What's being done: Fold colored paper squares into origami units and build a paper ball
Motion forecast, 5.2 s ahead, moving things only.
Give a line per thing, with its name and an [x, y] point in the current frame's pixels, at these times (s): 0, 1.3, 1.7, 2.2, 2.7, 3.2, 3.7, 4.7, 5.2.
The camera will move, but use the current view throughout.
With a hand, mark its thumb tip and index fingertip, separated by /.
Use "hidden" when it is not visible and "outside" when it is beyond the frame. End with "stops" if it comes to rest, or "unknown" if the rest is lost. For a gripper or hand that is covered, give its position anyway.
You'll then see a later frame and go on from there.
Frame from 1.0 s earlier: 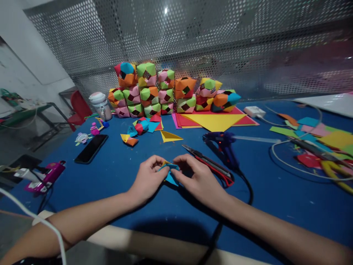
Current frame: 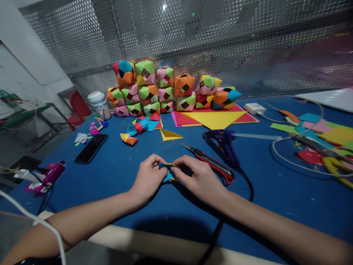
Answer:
blue and yellow origami unit: [168, 172] [171, 174] [172, 173] [169, 178] [161, 164] [164, 163] [169, 159] [182, 147] [196, 156]
red and black utility knife: [211, 163] [211, 163] [211, 163] [211, 163] [192, 147] outside [329, 139] [304, 106] [304, 106]
left hand: [168, 169]/[166, 166] [174, 169]/[170, 172] [173, 170]/[172, 170] [169, 176]/[168, 177] [166, 160]/[162, 162] [167, 159]/[164, 162] [173, 156]/[170, 158] [184, 147]/[180, 145] [196, 156]/[194, 156]
right hand: [174, 168]/[173, 170] [178, 163]/[178, 166] [176, 169]/[176, 169] [175, 174]/[176, 177] [191, 159]/[186, 154] outside/[339, 165] [322, 146]/[315, 140] unknown

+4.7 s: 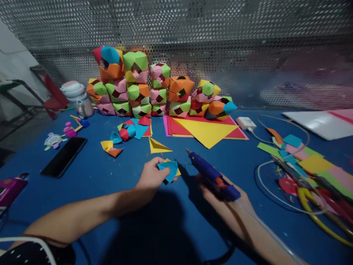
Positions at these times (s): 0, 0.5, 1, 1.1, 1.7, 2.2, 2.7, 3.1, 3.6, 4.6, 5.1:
blue and yellow origami unit: [170, 170] [185, 187] [183, 181] [177, 176] [171, 175] [171, 175] [171, 176] [171, 176] [171, 176] [170, 176] [174, 178]
blue hot glue gun: [210, 170] [210, 175] [214, 172] [218, 175] [199, 192] [197, 195] [199, 196] [199, 196] [201, 198] [202, 193] [216, 170]
left hand: [173, 171]/[169, 167] [185, 186]/[182, 184] [182, 178]/[181, 178] [178, 173]/[176, 173] [174, 171]/[170, 172] [173, 173]/[170, 174] [173, 173]/[170, 173] [172, 173]/[171, 174] [174, 172]/[170, 174] [173, 173]/[171, 174] [175, 175]/[171, 174]

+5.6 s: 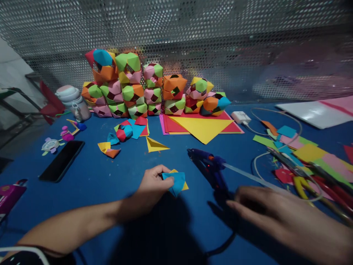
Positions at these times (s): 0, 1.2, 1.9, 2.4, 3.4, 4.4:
blue and yellow origami unit: [176, 182] [184, 196] [187, 199] [187, 200] [183, 186] [180, 185]
left hand: [176, 179]/[174, 179] [185, 184]/[181, 189] [191, 189]/[188, 194] [186, 191]/[184, 195] [182, 184]/[174, 183] [183, 181]/[180, 179]

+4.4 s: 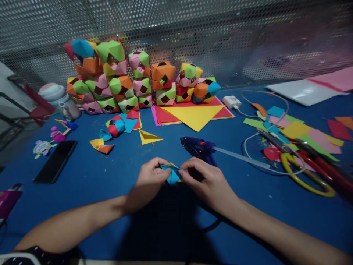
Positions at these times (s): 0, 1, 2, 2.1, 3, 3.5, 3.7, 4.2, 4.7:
blue and yellow origami unit: [172, 174] [174, 176] [163, 161] [163, 161] [160, 162] stops
blue hot glue gun: [199, 147] [199, 147] hidden hidden [187, 171] [187, 173] [186, 173] [186, 171] [192, 167]
left hand: [174, 169]/[172, 168] [177, 170]/[178, 167] [163, 156]/[163, 157] [164, 156]/[164, 157] [160, 156]/[163, 157] [160, 157]/[163, 157] [160, 156]/[163, 157] stops

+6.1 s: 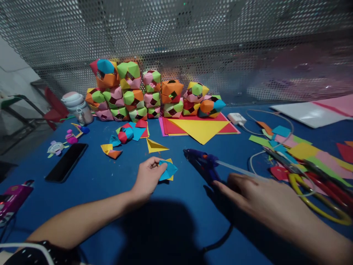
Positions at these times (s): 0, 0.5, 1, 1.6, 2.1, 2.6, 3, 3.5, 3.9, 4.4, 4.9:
blue and yellow origami unit: [168, 170] [183, 188] [182, 191] [185, 196] [183, 185] [180, 186] [177, 178] [172, 172] [168, 168] [167, 170] [167, 171]
blue hot glue gun: [203, 163] [203, 163] [203, 163] [203, 163] [203, 163] [203, 163] [203, 163] [204, 160] [202, 169] [193, 181] [193, 183]
left hand: [170, 163]/[167, 165] [184, 180]/[183, 180] [182, 179]/[181, 181] [186, 184]/[188, 186] [180, 181]/[176, 180] [182, 182]/[178, 179] [179, 174]/[174, 172] [173, 169]/[169, 166] [167, 165]/[166, 163] [167, 168]/[168, 166] [167, 168]/[168, 168]
right hand: [212, 186]/[229, 199] [188, 181]/[190, 186] [191, 185]/[185, 187] [190, 185]/[191, 185] [188, 181]/[189, 186] [188, 183]/[188, 188] [194, 184]/[192, 186] [203, 167]/[206, 169] [198, 175]/[201, 177] [193, 187]/[196, 189] [194, 187]/[197, 191]

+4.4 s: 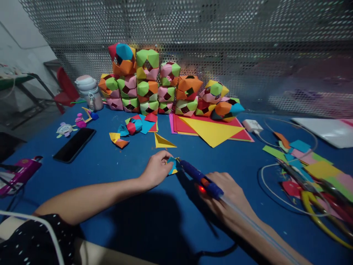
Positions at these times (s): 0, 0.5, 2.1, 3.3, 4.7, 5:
blue and yellow origami unit: [173, 166] [173, 166] [174, 168] [188, 190] [187, 193] [185, 187]
blue hot glue gun: [201, 180] [200, 182] [216, 163] stops
left hand: [173, 163]/[174, 162] [174, 164]/[174, 163] [176, 165]/[171, 162] [191, 181]/[189, 181] [185, 181]/[188, 186] [189, 182]/[189, 172]

